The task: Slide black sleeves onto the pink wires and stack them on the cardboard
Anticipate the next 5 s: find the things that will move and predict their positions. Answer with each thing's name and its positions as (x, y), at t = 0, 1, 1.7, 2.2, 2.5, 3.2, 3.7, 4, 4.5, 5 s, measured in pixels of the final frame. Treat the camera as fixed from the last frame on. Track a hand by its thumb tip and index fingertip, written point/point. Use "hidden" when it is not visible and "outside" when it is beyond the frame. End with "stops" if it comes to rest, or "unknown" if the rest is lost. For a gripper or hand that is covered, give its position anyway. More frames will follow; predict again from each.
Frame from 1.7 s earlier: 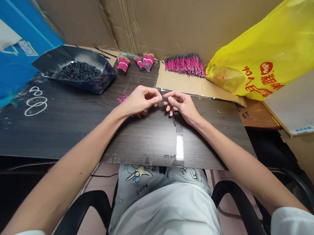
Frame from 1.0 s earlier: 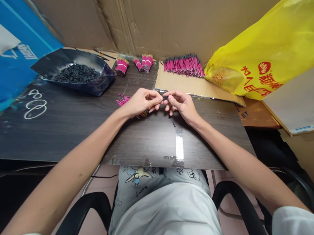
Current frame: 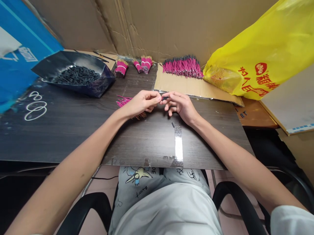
small bunch of pink wires: (162, 99) (164, 101) (165, 88) (170, 65) hidden hidden hidden hidden hidden hidden
small bunch of pink wires: hidden hidden hidden hidden hidden (146, 106) (148, 104) (152, 100) (156, 101) (157, 100)
left hand: (166, 99)/(159, 106) (165, 101)/(161, 108) (165, 87)/(168, 93) (152, 94)/(159, 93) (142, 90)/(149, 91) (146, 103)/(145, 106) (145, 102)/(142, 107) (151, 99)/(150, 103) (155, 100)/(153, 103) (155, 99)/(154, 102)
right hand: (167, 96)/(163, 98) (166, 98)/(164, 99) (161, 93)/(164, 96) (173, 65)/(171, 63) (170, 65)/(171, 67) (160, 105)/(158, 107) (169, 107)/(168, 109) (168, 104)/(166, 104) (168, 105)/(164, 106) (167, 108)/(159, 103)

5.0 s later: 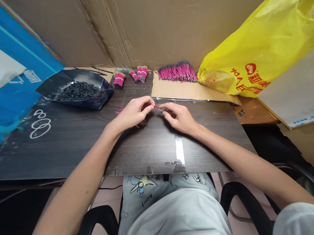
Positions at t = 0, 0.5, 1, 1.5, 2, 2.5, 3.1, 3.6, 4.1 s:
left hand: (153, 107)/(153, 110) (154, 107)/(153, 110) (157, 109)/(156, 111) (159, 110)/(158, 111) (155, 106)/(154, 108) (157, 108)/(155, 109) (157, 108)/(155, 109) (157, 109)/(155, 111) (160, 109)/(159, 110)
right hand: (165, 114)/(158, 110) (166, 113)/(161, 114) (165, 112)/(161, 111) (163, 109)/(164, 110) (165, 108)/(165, 105) (167, 108)/(167, 106) (168, 108)/(169, 105) (167, 110)/(167, 108) (167, 110)/(167, 108)

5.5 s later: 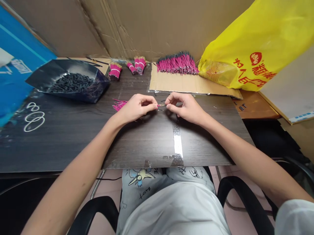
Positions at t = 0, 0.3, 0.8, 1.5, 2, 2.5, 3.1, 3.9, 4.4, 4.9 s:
small bunch of pink wires: (158, 106) (159, 106) (159, 109) (152, 97) (156, 101) (157, 103) (159, 106) (159, 104) (159, 104) (161, 102)
left hand: (160, 107)/(156, 112) (160, 108)/(157, 112) (160, 110)/(157, 113) (155, 98)/(152, 102) (159, 103)/(154, 106) (158, 105)/(155, 108) (161, 108)/(157, 111) stops
right hand: (169, 107)/(167, 106) (170, 107)/(168, 107) (166, 111)/(166, 108) (165, 100)/(163, 99) (165, 99)/(164, 100) (164, 101)/(161, 102) (160, 105)/(160, 107) (162, 99)/(160, 102) (162, 102)/(161, 102) (163, 99)/(160, 101)

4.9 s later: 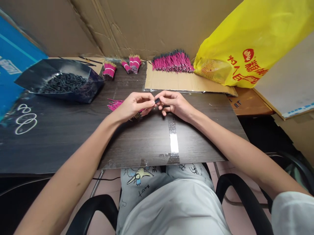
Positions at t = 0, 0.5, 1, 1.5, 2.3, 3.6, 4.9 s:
small bunch of pink wires: (156, 101) (156, 90) (169, 65) hidden hidden hidden hidden
small bunch of pink wires: hidden hidden hidden hidden hidden (137, 111) (152, 105)
left hand: (157, 104)/(152, 109) (159, 92)/(160, 97) (148, 98)/(155, 101) (139, 95)/(145, 98) (133, 108)/(134, 110) (131, 111)/(134, 113) (151, 106)/(151, 109)
right hand: (158, 98)/(155, 100) (150, 100)/(156, 101) (169, 63)/(170, 59) (164, 57)/(165, 56) (171, 95)/(168, 93) (147, 97)/(147, 97) (162, 106)/(162, 107)

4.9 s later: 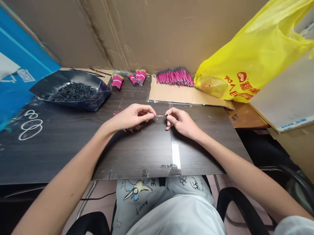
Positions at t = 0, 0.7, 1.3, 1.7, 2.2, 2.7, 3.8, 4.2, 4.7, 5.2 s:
small bunch of pink wires: (156, 116) (157, 118) (157, 119) (158, 120) (160, 120) (163, 117) (161, 117) (161, 120) stops
left hand: (156, 117)/(155, 119) (157, 118)/(155, 121) (157, 120)/(156, 122) (157, 120)/(156, 122) (161, 123)/(159, 125) (165, 119)/(162, 121) (162, 119)/(159, 121) (163, 121)/(158, 124) (164, 122)/(158, 125) (164, 123)/(161, 125)
right hand: (166, 117)/(166, 118) (165, 119)/(165, 120) (165, 121)/(165, 114) (164, 121)/(164, 115) (163, 117)/(166, 113) (167, 113)/(168, 111) (170, 115)/(168, 116) (168, 120)/(165, 120) (165, 121)/(166, 120) (163, 124)/(165, 120)

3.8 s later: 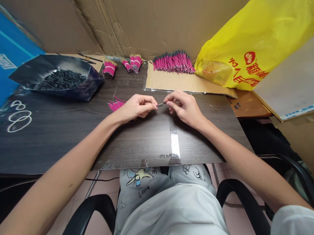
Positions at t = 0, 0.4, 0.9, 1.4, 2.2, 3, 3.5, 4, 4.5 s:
small bunch of pink wires: (158, 106) (158, 109) (159, 109) (159, 110) (160, 107) (125, 102) (129, 100) (153, 101) (156, 103)
small black sleeve: (161, 104) (161, 108) (161, 108) (161, 110) (162, 106) (128, 102) (132, 100) (155, 99) (158, 101)
left hand: (159, 107)/(157, 110) (161, 110)/(155, 114) (162, 111)/(156, 114) (162, 112)/(158, 115) (164, 109)/(157, 113) (128, 100)/(126, 103) (128, 99)/(127, 101) (155, 103)/(151, 105) (158, 106)/(154, 109)
right hand: (168, 104)/(166, 105) (166, 109)/(163, 109) (162, 109)/(163, 108) (160, 112)/(162, 109) (162, 106)/(162, 103) (162, 109)/(161, 104) (163, 109)/(163, 103) (164, 103)/(166, 98) (163, 102)/(166, 99)

